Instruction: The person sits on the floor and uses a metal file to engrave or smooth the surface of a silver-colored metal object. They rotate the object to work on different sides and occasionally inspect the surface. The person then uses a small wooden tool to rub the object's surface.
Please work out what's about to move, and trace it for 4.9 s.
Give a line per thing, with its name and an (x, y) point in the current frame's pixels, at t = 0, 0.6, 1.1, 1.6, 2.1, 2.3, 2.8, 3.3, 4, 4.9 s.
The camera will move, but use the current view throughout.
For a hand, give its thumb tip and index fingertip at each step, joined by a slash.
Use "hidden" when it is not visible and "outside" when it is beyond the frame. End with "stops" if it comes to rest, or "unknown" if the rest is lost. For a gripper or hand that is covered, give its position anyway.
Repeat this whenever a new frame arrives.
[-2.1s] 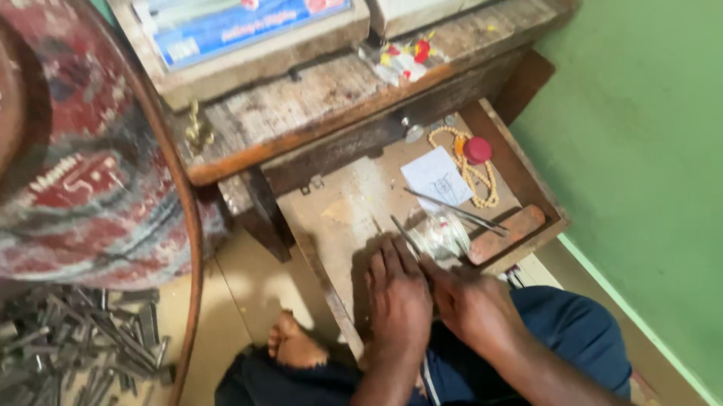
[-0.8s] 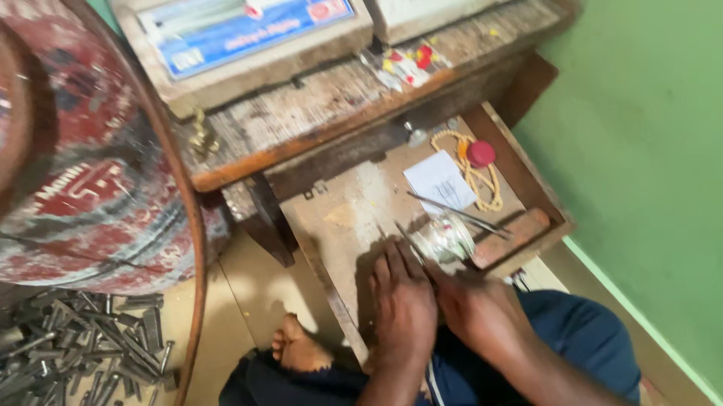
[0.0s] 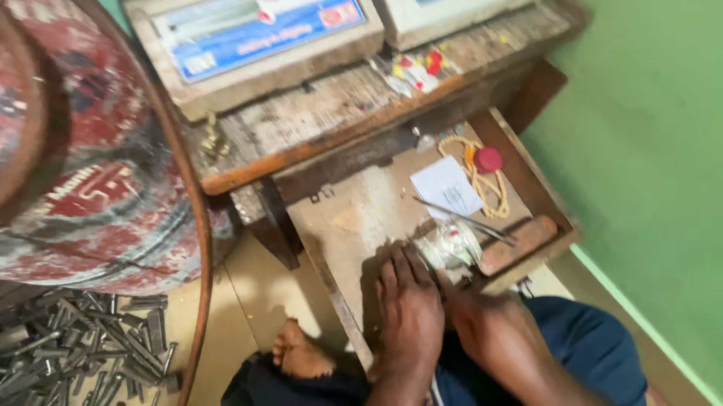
thin metal file: (428, 267) (419, 255) (428, 267) (433, 275) (427, 263) (419, 250) (424, 260) (432, 272) (424, 260) (430, 270)

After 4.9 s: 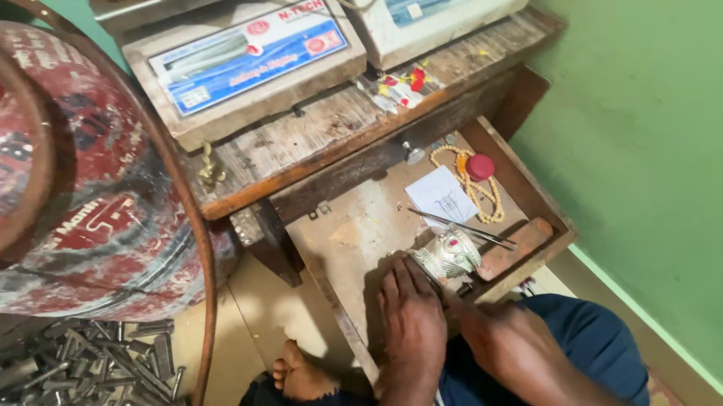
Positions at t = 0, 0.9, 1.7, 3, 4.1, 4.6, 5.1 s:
thin metal file: (428, 277) (431, 282) (433, 281) (420, 266) (421, 262) (424, 270) (433, 279)
right hand: (461, 318)/(444, 293) (461, 320)/(441, 290) (461, 320)/(445, 294) (460, 316)/(455, 302) (466, 318)/(450, 295) stops

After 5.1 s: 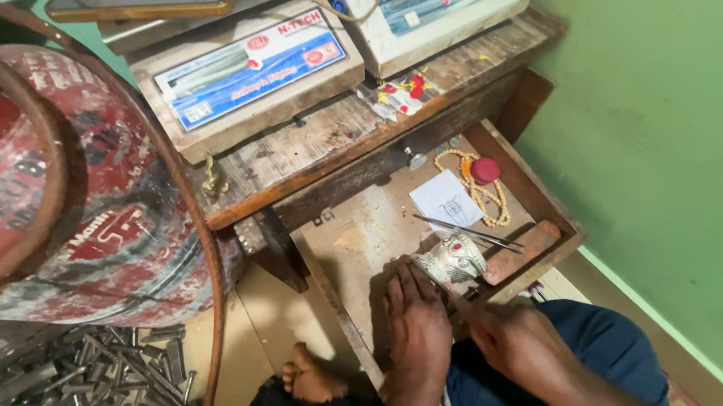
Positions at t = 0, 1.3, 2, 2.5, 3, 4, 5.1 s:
ornate silver crown: (450, 261) (449, 263) (452, 264) (455, 262) (445, 253) (450, 274) (430, 220)
thin metal file: (435, 283) (435, 287) (512, 233) (520, 213) (520, 235) (518, 243) (573, 264)
left hand: (434, 296)/(408, 263) (435, 296)/(408, 263) (448, 288)/(411, 259) (429, 263)/(425, 221) (440, 256)/(444, 218) (430, 248)/(433, 222) (456, 257)/(463, 220)
right hand: (467, 321)/(451, 296) (469, 326)/(447, 294) (521, 261)/(514, 241) (496, 255)/(514, 255) (492, 286)/(512, 288) (496, 292)/(513, 297) (548, 310)/(558, 310)

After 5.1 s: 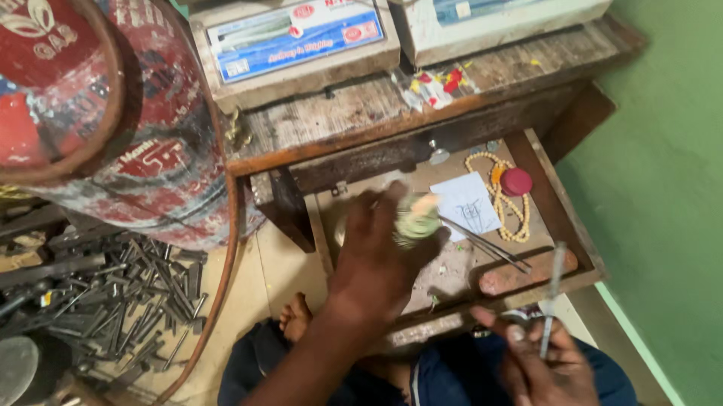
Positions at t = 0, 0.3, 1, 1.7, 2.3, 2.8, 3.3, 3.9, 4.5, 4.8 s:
ornate silver crown: (407, 220) (412, 216) (397, 265) (377, 268) (380, 270) (385, 271) (390, 281) stops
thin metal file: (552, 299) (605, 337) hidden hidden hidden hidden hidden hidden hidden hidden
left hand: (423, 260)/(435, 227) (435, 257)/(442, 245) (397, 261)/(392, 223) (380, 264)/(377, 230) (382, 264)/(380, 234) (385, 263)/(383, 233) (388, 276)/(388, 252) stops
right hand: (513, 335)/(522, 338) (569, 366)/(573, 374) (518, 401)/(518, 387) (447, 302)/(432, 298) (439, 299)/(443, 298) (454, 288)/(449, 280) (436, 270)/(428, 258) (401, 271)/(395, 256) (396, 268)/(390, 252) (397, 268)/(392, 251)

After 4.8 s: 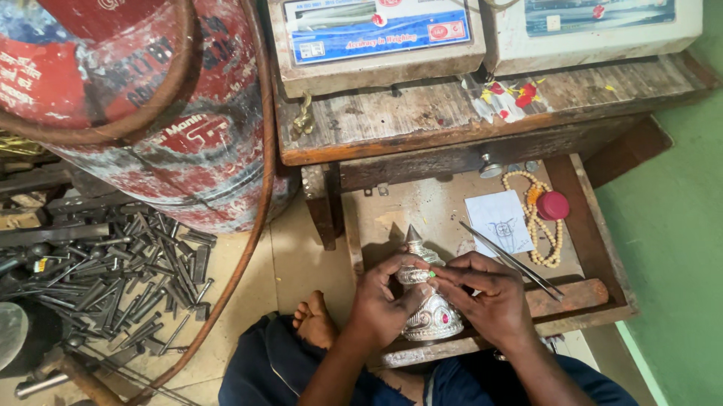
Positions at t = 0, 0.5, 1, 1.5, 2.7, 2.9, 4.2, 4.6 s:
left hand: (428, 288)/(427, 270) (425, 283)/(428, 266) (426, 275)/(423, 251) (423, 276)/(424, 256) (421, 273)/(422, 254) (417, 274)/(418, 258) (414, 281)/(416, 267) (418, 276)/(417, 260)
right hand: (438, 284)/(436, 266) (441, 285)/(438, 269) (445, 275)/(444, 258) (442, 276)/(441, 260) (475, 281)/(470, 268) (538, 305)/(536, 287) outside outside

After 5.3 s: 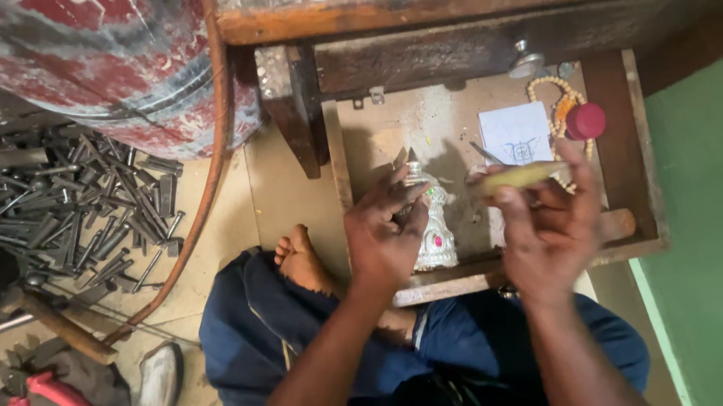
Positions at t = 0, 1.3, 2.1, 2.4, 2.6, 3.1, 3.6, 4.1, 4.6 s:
ornate silver crown: (429, 222) (428, 219) (427, 217) (447, 232) (471, 266) (487, 392) outside stops
small yellowish wooden tool: (520, 177) (483, 175) (491, 210) (525, 202) (554, 226) (610, 333) outside outside outside
tiny green gemstone: (429, 193) (428, 192) hidden hidden hidden hidden outside outside outside
left hand: (423, 201)/(425, 181) (422, 199)/(423, 181) (459, 260)/(432, 182) (481, 243)/(447, 170) (512, 251)/(483, 181) (544, 396)/(507, 277) outside outside outside
right hand: (507, 199)/(558, 149) (470, 191)/(502, 155) (482, 221)/(509, 172) (511, 209)/(536, 156) (550, 223)/(569, 163) (602, 309)/(632, 222) outside outside/(677, 403) outside/(547, 386)

